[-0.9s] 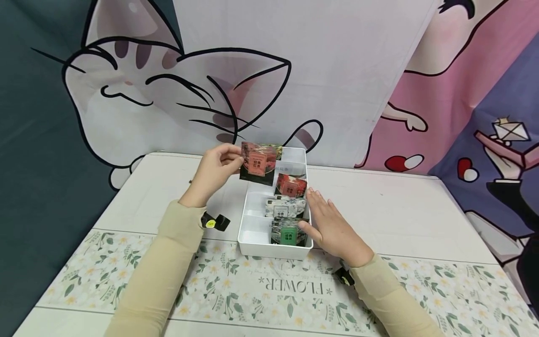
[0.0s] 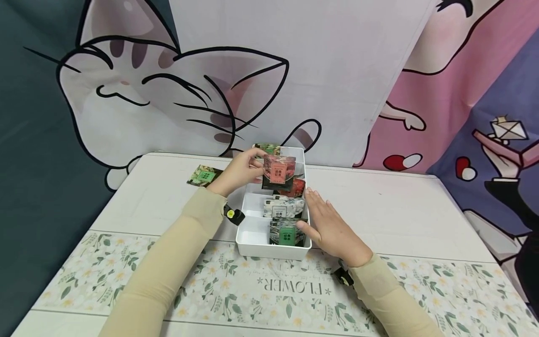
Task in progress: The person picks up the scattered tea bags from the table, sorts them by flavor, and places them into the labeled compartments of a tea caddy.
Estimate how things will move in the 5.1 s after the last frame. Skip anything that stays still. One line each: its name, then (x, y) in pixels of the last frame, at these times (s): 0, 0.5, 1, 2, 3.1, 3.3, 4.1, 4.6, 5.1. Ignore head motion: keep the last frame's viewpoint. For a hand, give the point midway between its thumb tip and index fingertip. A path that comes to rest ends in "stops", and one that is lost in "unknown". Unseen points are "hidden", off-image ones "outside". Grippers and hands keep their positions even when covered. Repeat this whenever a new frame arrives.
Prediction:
red tea bag packet: (278, 173) (283, 187) stops
green tea bag packet: (205, 177) (205, 177) (205, 177) (205, 177) (208, 176) (208, 177) (215, 173) (217, 172) (224, 162)
left hand: (266, 162) (271, 175) (257, 163) (194, 157) (195, 175) (195, 176) (200, 168) (205, 160) (210, 151)

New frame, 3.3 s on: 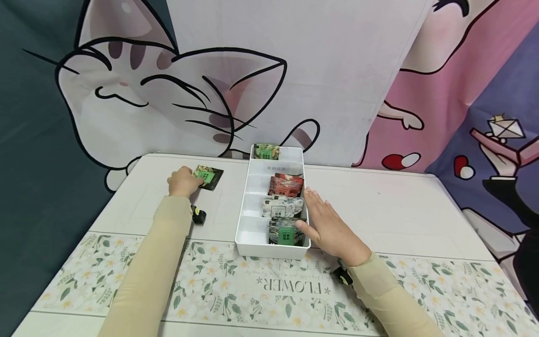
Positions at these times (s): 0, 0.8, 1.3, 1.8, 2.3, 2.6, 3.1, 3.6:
green tea bag packet: (207, 177) (214, 174) (216, 172) (222, 163) (230, 151) (236, 145) (249, 140) (261, 142)
left hand: (194, 176) (199, 168) (204, 160) (209, 152) (217, 139) (225, 132) (239, 129) (248, 133)

